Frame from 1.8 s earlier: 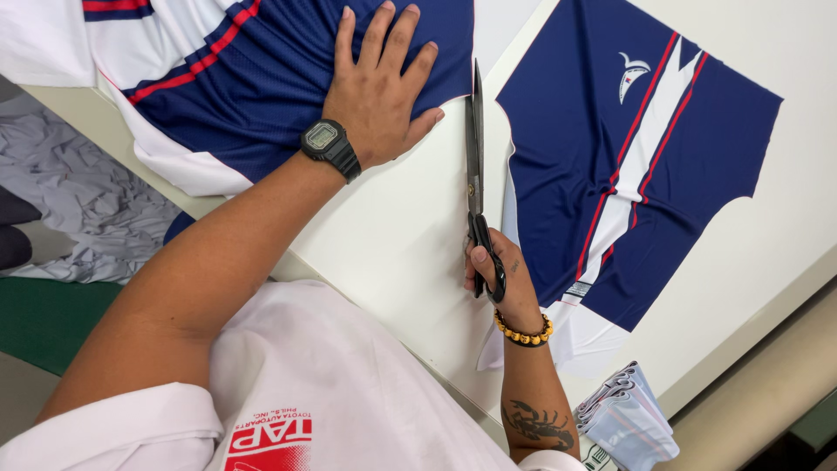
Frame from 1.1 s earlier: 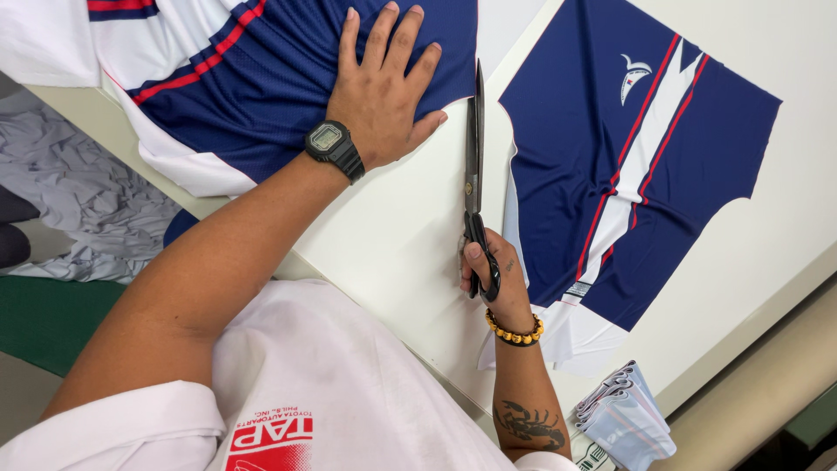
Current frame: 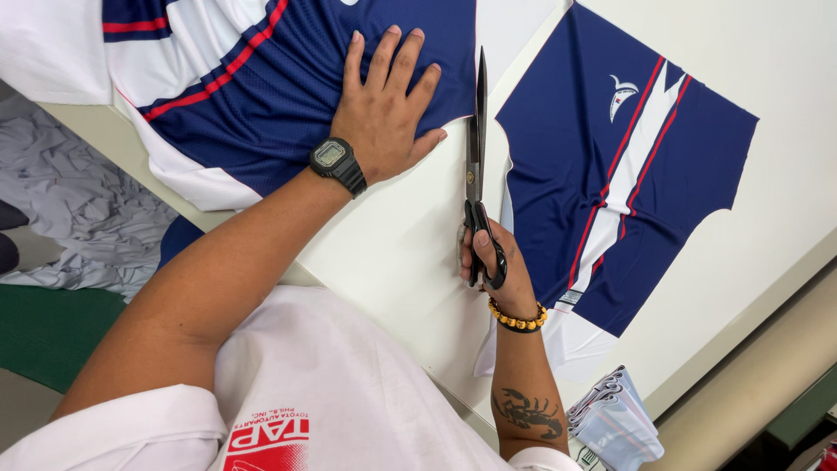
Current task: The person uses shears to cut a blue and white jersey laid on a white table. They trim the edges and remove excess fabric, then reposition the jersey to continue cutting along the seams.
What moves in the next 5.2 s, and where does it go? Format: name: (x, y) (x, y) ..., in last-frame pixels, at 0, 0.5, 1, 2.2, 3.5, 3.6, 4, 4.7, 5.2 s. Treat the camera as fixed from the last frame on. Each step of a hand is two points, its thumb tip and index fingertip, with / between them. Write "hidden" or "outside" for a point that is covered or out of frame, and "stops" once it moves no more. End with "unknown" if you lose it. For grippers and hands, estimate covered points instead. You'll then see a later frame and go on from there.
large black shears: (476, 178) (473, 177) (477, 154) (477, 119) (481, 92) (481, 91) (482, 94) (471, 94) (463, 40)
navy and white jersey numbered 08: (277, 76) (277, 76) (277, 76) (277, 76) (277, 76) (277, 76) (277, 76) (277, 76) outside
left hand: (441, 133)/(435, 67) (442, 133)/(436, 67) (442, 131)/(435, 63) (441, 130)/(435, 60) (441, 131)/(436, 62) (441, 131)/(435, 61) (441, 130)/(435, 60) (445, 120)/(441, 47) outside
right hand: (482, 232)/(466, 244) (473, 227)/(466, 244) (486, 205)/(465, 222) (488, 166)/(465, 190) (491, 138)/(470, 167) (489, 137)/(470, 168) (488, 141)/(473, 172) (487, 132)/(458, 159) (462, 87)/(435, 124)

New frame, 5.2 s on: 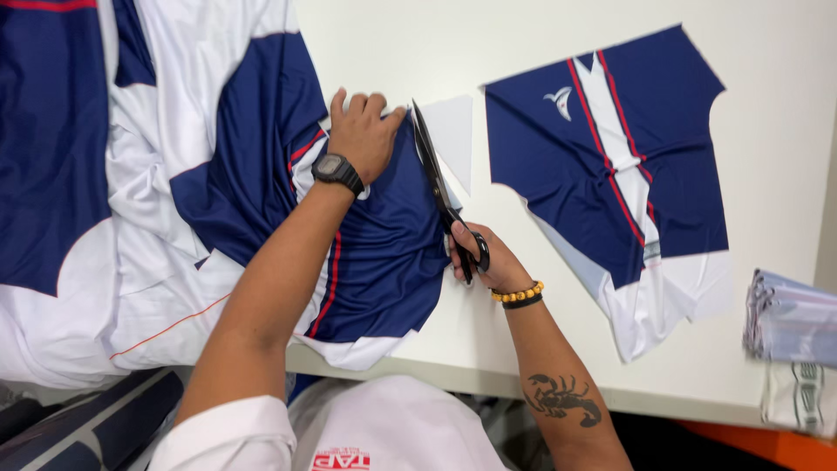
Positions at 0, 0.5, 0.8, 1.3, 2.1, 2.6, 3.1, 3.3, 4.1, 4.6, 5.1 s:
large black shears: (439, 194) (415, 171) stops
navy and white jersey numbered 08: (343, 238) (334, 189) (329, 183) (328, 188) (336, 200) stops
left hand: (390, 126)/(401, 109) (398, 118)/(402, 104) (396, 114)/(398, 105) stops
right hand: (455, 221)/(452, 248) (419, 203)/(411, 229) (412, 204)/(405, 230) (413, 208)/(405, 234) (408, 213)/(407, 241) (414, 212)/(406, 238) (415, 210)/(405, 236) (413, 209)/(405, 235) stops

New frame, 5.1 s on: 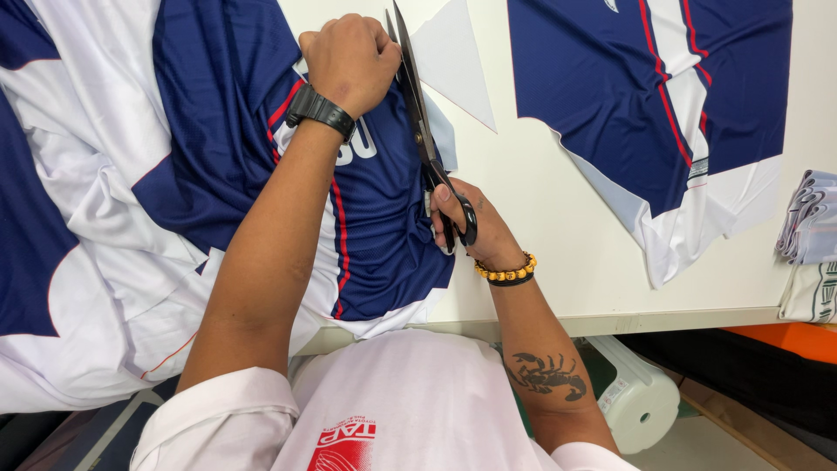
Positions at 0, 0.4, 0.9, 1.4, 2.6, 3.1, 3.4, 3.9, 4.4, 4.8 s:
large black shears: (424, 136) (424, 139) (523, 167) (597, 249) (646, 160) (675, 160) (708, 152) (751, 210) (797, 168) (808, 197)
navy striped fabric panel with logo: (672, 73) (672, 73) (672, 73) (672, 73) (672, 73) (672, 73) (672, 73) (648, 97) (652, 72) (615, 109)
navy and white jersey numbered 08: (345, 187) (344, 187) (340, 156) stops
triangular white fabric scrap: (452, 55) (452, 55) (452, 55) (456, 25) hidden hidden hidden hidden hidden hidden
wide white fabric strip: (705, 212) (705, 212) (705, 212) (705, 212) (705, 212) (705, 212) (705, 212) (651, 212) (634, 204) (646, 209)
left hand: (391, 46)/(385, 61) (391, 44)/(383, 62) (371, 63)/(372, 22) (502, 97)/(494, 67) outside outside (581, 227)/(592, 195) (570, 264)/(577, 226) (547, 257)/(546, 239) (536, 222)/(528, 198)
right hand: (440, 184)/(435, 210) (443, 186)/(438, 212) (504, 233)/(506, 230) (527, 271)/(540, 267) (594, 177)/(627, 175) (596, 168)/(624, 169) (629, 169)/(645, 173) (681, 212)/(695, 230) (692, 187)/(708, 177) (569, 274)/(586, 240)

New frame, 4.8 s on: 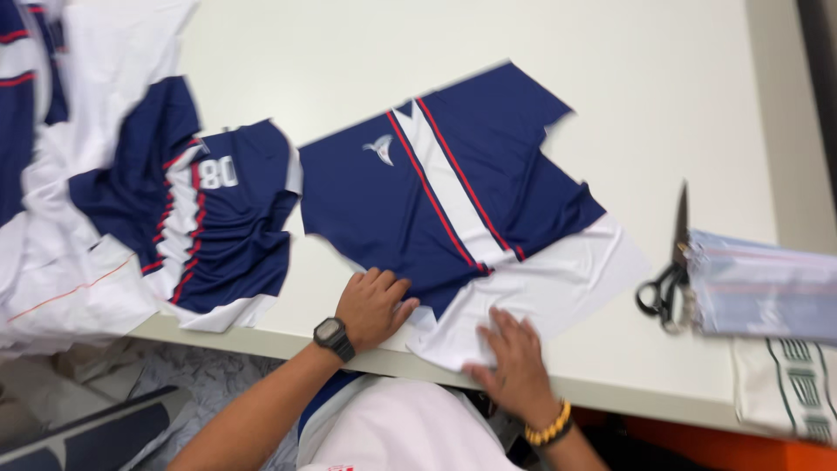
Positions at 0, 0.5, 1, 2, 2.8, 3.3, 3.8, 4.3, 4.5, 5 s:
large black shears: (676, 262) (676, 262) (676, 262) (676, 262) (637, 284) (452, 366) (424, 327) (425, 328) (424, 329) (417, 315)
navy striped fabric panel with logo: (447, 190) (433, 204) (290, 160) (320, 205) stops
wide white fabric strip: (536, 288) (546, 289) (459, 151) (460, 206) stops
left hand: (412, 303)/(407, 280) (324, 178)/(320, 185) (65, 87)/(50, 54) (302, 324)/(282, 286) (330, 266)/(303, 223) (428, 280)/(418, 243) stops
right hand: (468, 366)/(484, 326) (538, 363)/(549, 357) (582, 53)/(588, 62) (513, 288)/(530, 253) (626, 337)/(620, 322) (493, 438)/(488, 445) (475, 390)/(473, 404) (478, 387)/(475, 405) (475, 386)/(480, 409) (474, 370)/(473, 395)

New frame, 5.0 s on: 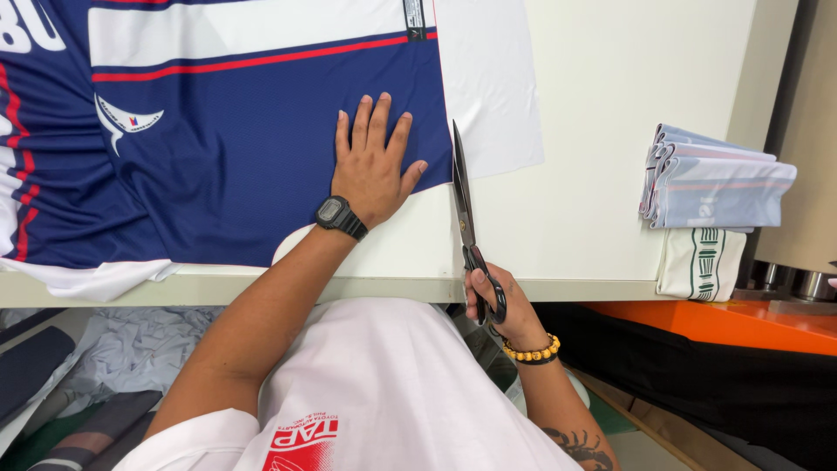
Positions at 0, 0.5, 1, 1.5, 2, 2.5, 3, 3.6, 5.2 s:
large black shears: (467, 226) (455, 214) (446, 188) (443, 175) (441, 152) (438, 128) (431, 119) (424, 96) (410, 36)
left hand: (422, 165)/(406, 116) (422, 165)/(405, 115) (422, 167)/(404, 114) (423, 165)/(404, 112) (422, 163)/(404, 109) (420, 162)/(403, 106) (418, 160)/(401, 104) (421, 123)/(383, 48) (387, 32)/outside
right hand: (476, 268)/(466, 289) (470, 256)/(467, 281) (470, 234)/(460, 257) (463, 222)/(458, 251) (455, 198)/(454, 224) (466, 162)/(454, 196) (464, 146)/(452, 183) (445, 123)/(446, 159) (446, 56)/(439, 105)

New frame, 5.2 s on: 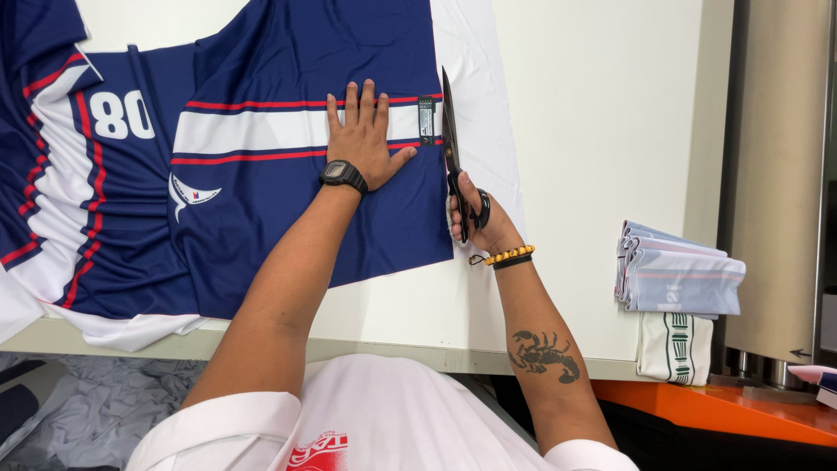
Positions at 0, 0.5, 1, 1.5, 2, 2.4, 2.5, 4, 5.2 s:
large black shears: (452, 160) (450, 155) (449, 130) (448, 114) (444, 101) (445, 74) (444, 75) (439, 20) (560, 215)
wide white fabric strip: (481, 115) (481, 115) (481, 115) (481, 115) (481, 115) (481, 115) (481, 115) (481, 115) (412, 453)
left hand: (413, 150)/(382, 93) (413, 147)/(381, 89) (412, 145)/(381, 86) (411, 142)/(380, 83) (410, 139)/(378, 79) (411, 138)/(378, 76) (411, 138)/(378, 77) (407, 132)/(372, 69) (346, 385)/(345, 374)
right hand: (463, 170)/(455, 204) (452, 170)/(454, 200) (459, 140)/(452, 175) (460, 120)/(451, 160) (448, 110)/(448, 146) (456, 80)/(450, 123) (454, 81)/(449, 122) (450, 22)/(444, 71) (524, 244)/(548, 248)

